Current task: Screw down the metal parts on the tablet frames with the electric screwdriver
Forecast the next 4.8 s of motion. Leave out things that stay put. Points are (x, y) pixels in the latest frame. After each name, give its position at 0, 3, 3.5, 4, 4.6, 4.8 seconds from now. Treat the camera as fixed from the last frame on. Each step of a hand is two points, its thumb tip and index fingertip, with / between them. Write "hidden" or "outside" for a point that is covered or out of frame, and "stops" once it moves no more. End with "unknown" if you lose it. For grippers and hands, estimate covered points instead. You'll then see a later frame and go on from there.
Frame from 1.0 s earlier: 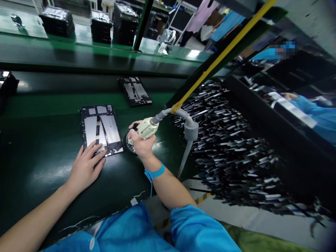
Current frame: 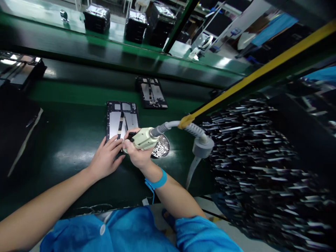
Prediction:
pale green electric screwdriver: (144, 139) (181, 132) (181, 132) (181, 132) (182, 136) (182, 136)
black tablet frame with silver plate: (152, 92) (118, 152) (119, 152) (120, 152) (125, 150) (126, 151)
left hand: (122, 155)/(126, 145) (114, 170)/(115, 168) unknown
right hand: (124, 141)/(128, 134) (163, 134)/(166, 131) unknown

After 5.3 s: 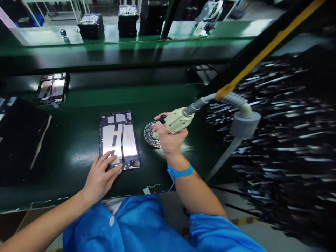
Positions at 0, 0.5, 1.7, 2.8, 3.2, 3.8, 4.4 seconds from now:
pale green electric screwdriver: (176, 120) (173, 121) (149, 123) (171, 123) (176, 122) (174, 121) (137, 125)
black tablet frame with silver plate: (119, 140) (121, 125) (122, 121) stops
left hand: (116, 169)/(122, 165) (122, 150)/(124, 147) (124, 145)/(128, 141) (123, 145)/(127, 142) (123, 145)/(127, 142) (123, 145)/(127, 141) (125, 147)/(127, 138)
right hand: (156, 121)/(159, 118) (153, 123)/(156, 119) (130, 127)/(134, 120) (146, 123)/(150, 118) (158, 120)/(161, 118) (157, 119)/(161, 118) (120, 128)/(125, 121)

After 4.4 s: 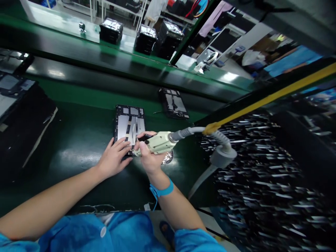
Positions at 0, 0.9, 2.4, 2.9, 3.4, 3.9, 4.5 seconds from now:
pale green electric screwdriver: (159, 142) (152, 145) (194, 155) (192, 150) (191, 147) stops
black tablet frame with silver plate: (174, 103) (174, 103) hidden hidden (139, 157) (145, 158) (146, 157)
right hand: (139, 141)/(145, 135) (132, 144)/(135, 138) (185, 153)/(190, 150) (185, 150)/(185, 148) (179, 147)/(179, 144) stops

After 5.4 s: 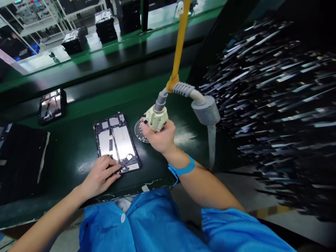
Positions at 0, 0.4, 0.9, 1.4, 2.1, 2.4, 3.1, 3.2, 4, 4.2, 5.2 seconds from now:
pale green electric screwdriver: (156, 118) (156, 118) (156, 118) (157, 118) (156, 118) (156, 119) (157, 117) (159, 116) (157, 103) (156, 107) (157, 108)
left hand: (117, 174)/(123, 167) (118, 174)/(123, 169) (119, 177)/(126, 170) (118, 176)/(124, 171) (118, 173)/(124, 169) (117, 172)/(123, 169) (117, 156)/(121, 153) (118, 151)/(121, 149) (120, 148)/(125, 145) (119, 148)/(124, 144) (117, 148)/(122, 144)
right hand: (141, 124)/(143, 120) (141, 124)/(143, 120) (141, 125)/(143, 120) (141, 125)/(142, 120) (140, 125)/(143, 120) (140, 125)/(142, 121) (141, 124)/(143, 119) (141, 121)/(144, 117) (140, 107)/(146, 105) (139, 111)/(144, 108) (140, 111)/(143, 108)

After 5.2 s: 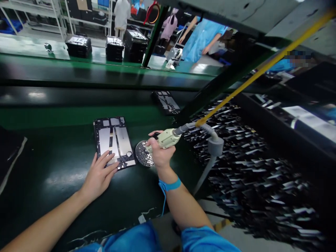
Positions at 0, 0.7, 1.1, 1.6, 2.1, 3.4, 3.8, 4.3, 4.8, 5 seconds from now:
pale green electric screwdriver: (167, 139) (161, 134) (160, 133) (162, 133) (143, 153) (143, 152) (143, 152) (143, 152) (142, 151) (150, 151)
right hand: (151, 137)/(152, 135) (145, 133)/(148, 131) (145, 132)/(148, 132) (147, 132)/(149, 131) (122, 157)/(126, 149) (123, 154)/(126, 148) (123, 154)/(126, 148) (123, 155)/(126, 148) (123, 154)/(126, 148) (130, 151)/(134, 145)

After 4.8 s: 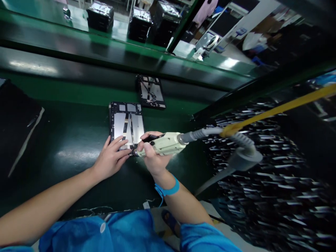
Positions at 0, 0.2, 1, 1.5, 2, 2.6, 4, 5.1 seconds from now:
pale green electric screwdriver: (166, 143) (177, 145) (186, 132) (193, 135) (172, 146) (164, 148) (188, 134) (159, 146)
right hand: (144, 143)/(147, 137) (153, 140)/(157, 135) (167, 128)/(169, 127) (171, 129)/(174, 128) (147, 144)/(152, 137) (140, 146)/(142, 142) (171, 129)/(173, 129) (137, 145)/(142, 137)

